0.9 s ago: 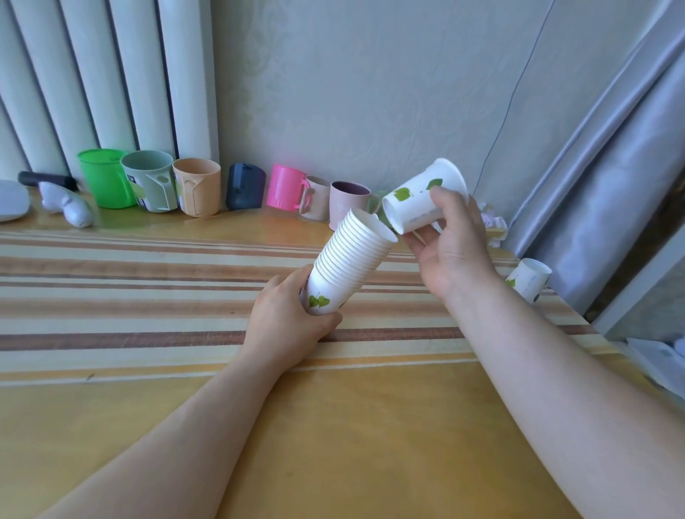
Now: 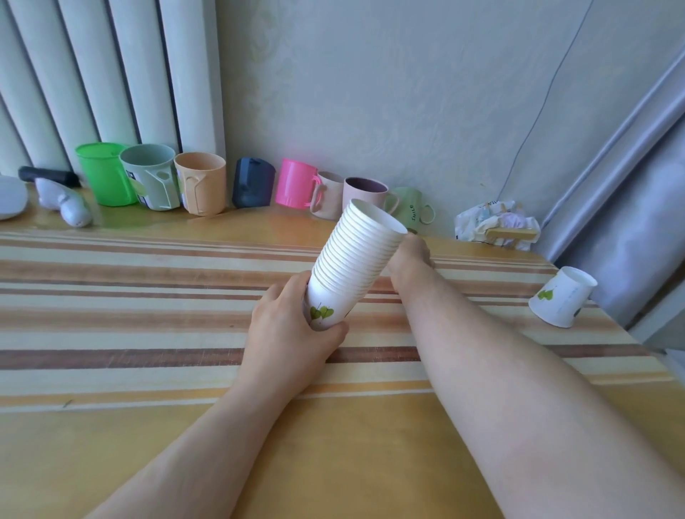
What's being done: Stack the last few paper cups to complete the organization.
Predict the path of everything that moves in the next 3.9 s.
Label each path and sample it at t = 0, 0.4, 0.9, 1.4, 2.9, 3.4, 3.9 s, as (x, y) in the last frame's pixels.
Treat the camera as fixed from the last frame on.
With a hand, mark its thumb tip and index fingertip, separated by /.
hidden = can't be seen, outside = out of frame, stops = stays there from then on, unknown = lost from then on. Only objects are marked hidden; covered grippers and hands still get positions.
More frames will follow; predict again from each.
stack of white paper cups: (351, 264) (361, 268) (358, 275) (394, 288) (393, 292) (384, 292) (359, 268)
white paper cup with green leaves: hidden (424, 252) (418, 207) hidden hidden hidden hidden
white paper cup with green leaves: (562, 297) (562, 297) (562, 297) (562, 297) (570, 259) (449, 220) hidden
left hand: (339, 323)/(324, 290) (346, 326)/(332, 285) (345, 331)/(334, 276) (377, 354)/(355, 306) (389, 362)/(363, 324) (389, 362)/(361, 320) (377, 350)/(353, 318)
right hand: (394, 234)/(378, 237) (440, 226)/(435, 239) (416, 180)/(453, 168) (464, 245)/(437, 227) (557, 232)/(546, 241) (416, 242)/(461, 196) (352, 330)/(367, 285)

